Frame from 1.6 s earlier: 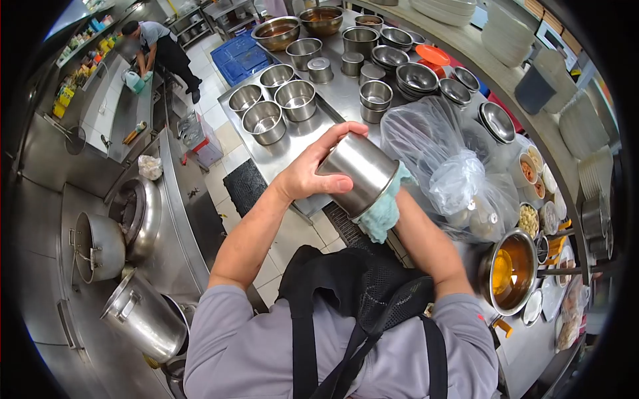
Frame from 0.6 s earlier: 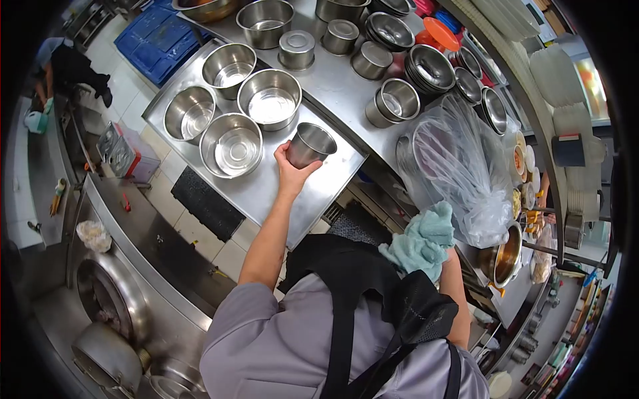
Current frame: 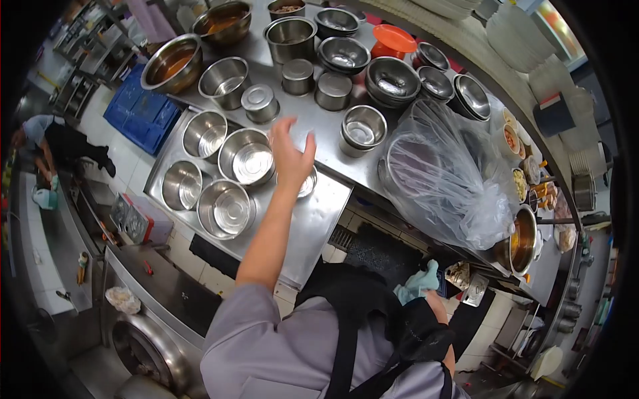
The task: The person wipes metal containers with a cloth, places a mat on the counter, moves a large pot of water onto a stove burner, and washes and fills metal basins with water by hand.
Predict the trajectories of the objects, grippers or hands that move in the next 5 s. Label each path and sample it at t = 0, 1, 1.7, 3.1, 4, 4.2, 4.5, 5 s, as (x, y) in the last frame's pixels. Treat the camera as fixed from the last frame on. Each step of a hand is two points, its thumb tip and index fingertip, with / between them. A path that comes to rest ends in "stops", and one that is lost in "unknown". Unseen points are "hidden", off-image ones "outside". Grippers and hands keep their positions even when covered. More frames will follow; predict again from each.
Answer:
teal cloth: (418, 284) (501, 283) (478, 314) (445, 273) (389, 366) (389, 379) (388, 384) outside
small steel container: (333, 91) (351, 177) (473, 299) (425, 263) (380, 369) (382, 380) (381, 385) outside
small steel container: (363, 128) (363, 128) (363, 128) (365, 224) outside outside outside outside
left hand: (313, 137)/(293, 120) (360, 184)/(339, 143) (487, 330)/(496, 285) (347, 243)/(336, 235) outside outside outside outside
right hand: (422, 285)/(419, 279) (503, 287)/(511, 270) (469, 295)/(467, 276) (444, 265)/(434, 256) (396, 365)/(384, 362) (395, 377)/(385, 375) (396, 382)/(388, 380) outside

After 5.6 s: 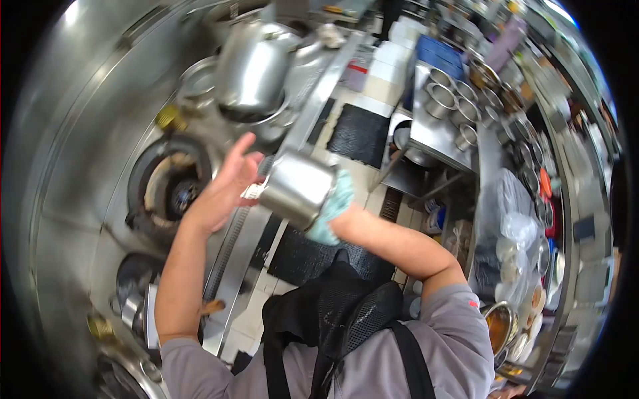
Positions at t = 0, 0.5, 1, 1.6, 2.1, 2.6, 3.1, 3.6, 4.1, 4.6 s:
teal cloth: (333, 206) (449, 173) (458, 121) (488, 125) (483, 134) (450, 128) (472, 120) (491, 172) (503, 177) (518, 154)
small steel container: (298, 188) (440, 142) (447, 105) (479, 112) (480, 127) (444, 126) stops
small steel container: (488, 116) (488, 116) (488, 116) (488, 116) (488, 116) (488, 116) (488, 116) (488, 116) (499, 113) (511, 138)
left hand: (242, 161)/(250, 147) (461, 121)/(457, 95) (457, 74)/(462, 81) (489, 87)/(495, 92) (490, 114)/(493, 118) (432, 127)/(431, 120) (445, 107)/(443, 100) (499, 117)/(497, 103) (503, 108)/(496, 101) (518, 116)/(523, 131)
right hand: (288, 207)/(272, 181) (442, 122)/(424, 112) (440, 103)/(441, 94) (472, 113)/(474, 101) (482, 123)/(478, 122) (440, 125)/(441, 126) (467, 114)/(468, 116) (494, 167)/(491, 178) (514, 182)/(514, 187) (509, 146)/(516, 150)

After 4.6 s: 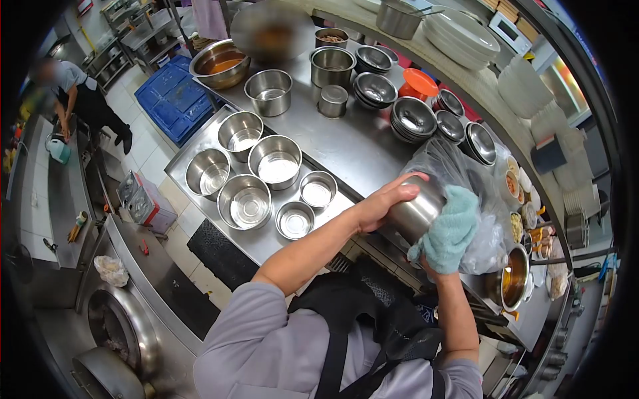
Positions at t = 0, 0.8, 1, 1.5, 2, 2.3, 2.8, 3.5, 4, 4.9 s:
teal cloth: (448, 229) (473, 293) (485, 301) (489, 307) (496, 296) (456, 310) (422, 276) (354, 215) (388, 210) (442, 294)
small steel container: (416, 207) (469, 263) (477, 281) (481, 287) (487, 278) (461, 288) (398, 258) (336, 214) (344, 207) (344, 207)
small steel container: (332, 101) (332, 101) (332, 101) (332, 101) (332, 101) (332, 101) (332, 101) (332, 101) (332, 101) (350, 102)
left hand: (416, 189)/(428, 180) (493, 269)/(491, 246) (499, 300)/(504, 265) (505, 298)/(501, 272) (505, 299)/(509, 265) (477, 320)/(492, 279) (402, 269)/(396, 237) (327, 244)/(320, 239) (330, 221)/(324, 208) (363, 106)/(352, 79)
right hand: (429, 233)/(432, 208) (465, 279)/(463, 253) (478, 282)/(472, 261) (481, 302)/(479, 291) (484, 291)/(481, 279) (465, 274)/(448, 263) (422, 254)/(408, 253) (357, 206)/(348, 204) (376, 210)/(372, 200) (446, 293)/(442, 289)

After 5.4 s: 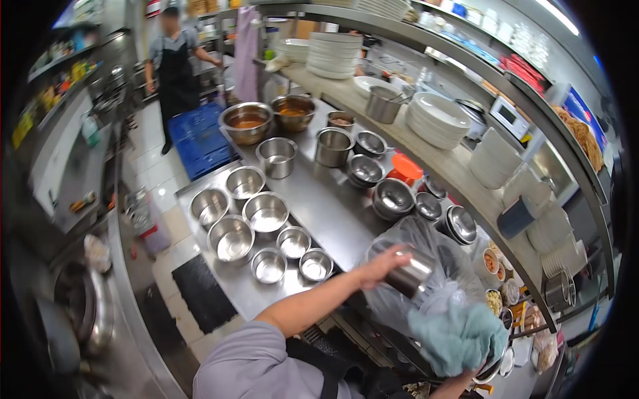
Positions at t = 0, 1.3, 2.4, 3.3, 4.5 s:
teal cloth: (457, 337) outside outside (326, 397) (338, 372)
small steel container: (408, 271) (353, 378) (338, 364) (341, 364) (290, 330)
left hand: (411, 257)/(416, 253) outside/(373, 374) (338, 396)/(351, 351) outside/(346, 368) (255, 317)/(286, 318)
right hand: (463, 336)/(464, 324) (355, 390)/(356, 374) (335, 382)/(333, 364) (355, 346)/(335, 335) (327, 359)/(321, 353)

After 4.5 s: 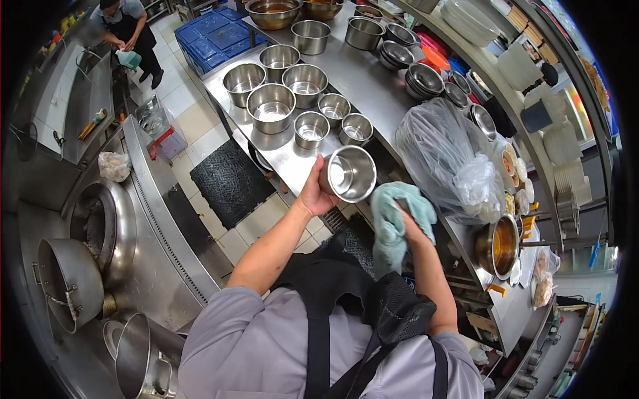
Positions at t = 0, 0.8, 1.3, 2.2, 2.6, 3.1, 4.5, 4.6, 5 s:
teal cloth: (399, 217) (359, 170) (366, 184) (424, 158) (447, 107) (439, 56) (476, 10) stops
small steel container: (348, 175) (334, 149) stops
left hand: (320, 155)/(348, 159) (320, 145)/(313, 134) (322, 148)/(319, 132) (411, 147)/(428, 105) (452, 109)/(443, 62) (468, 42)/(470, 39) (285, 198)/(280, 191) (288, 218)/(287, 215) (304, 229)/(304, 223)
right hand: (391, 200)/(380, 199) (342, 148)/(334, 155) (356, 158)/(350, 167) (420, 151)/(419, 146) (477, 95)/(476, 81) (480, 67)/(488, 41) (424, 87)/(432, 89) (401, 131)/(415, 130) (389, 167)/(408, 160)

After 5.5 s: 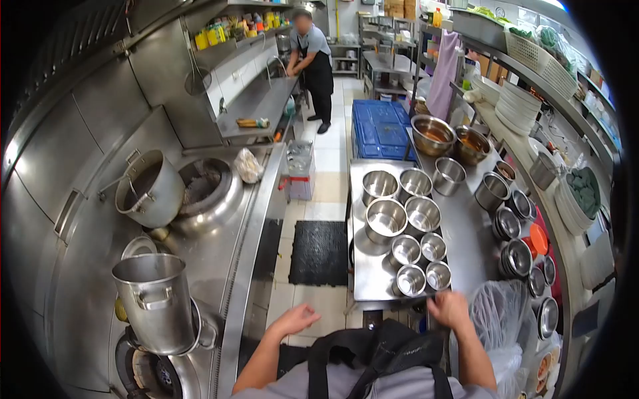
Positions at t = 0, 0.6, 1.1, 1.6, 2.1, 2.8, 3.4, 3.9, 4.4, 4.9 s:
left hand: (320, 317)/(312, 313) (332, 221)/(326, 215) (286, 261)/(286, 263) (332, 215)/(332, 207) (381, 216)/(387, 201) (378, 206)/(392, 194) (376, 203)/(389, 191) (354, 200)/(350, 182) (320, 264)/(318, 250) (355, 283)/(358, 270)
right hand: (430, 301)/(439, 305) (353, 217)/(361, 213) (372, 288)/(378, 291) (372, 288)/(377, 290) (418, 244)/(419, 241) (418, 202)/(412, 192) (418, 201)/(411, 190) (441, 210)/(440, 200) (390, 356)/(391, 351) (455, 366)/(459, 359)

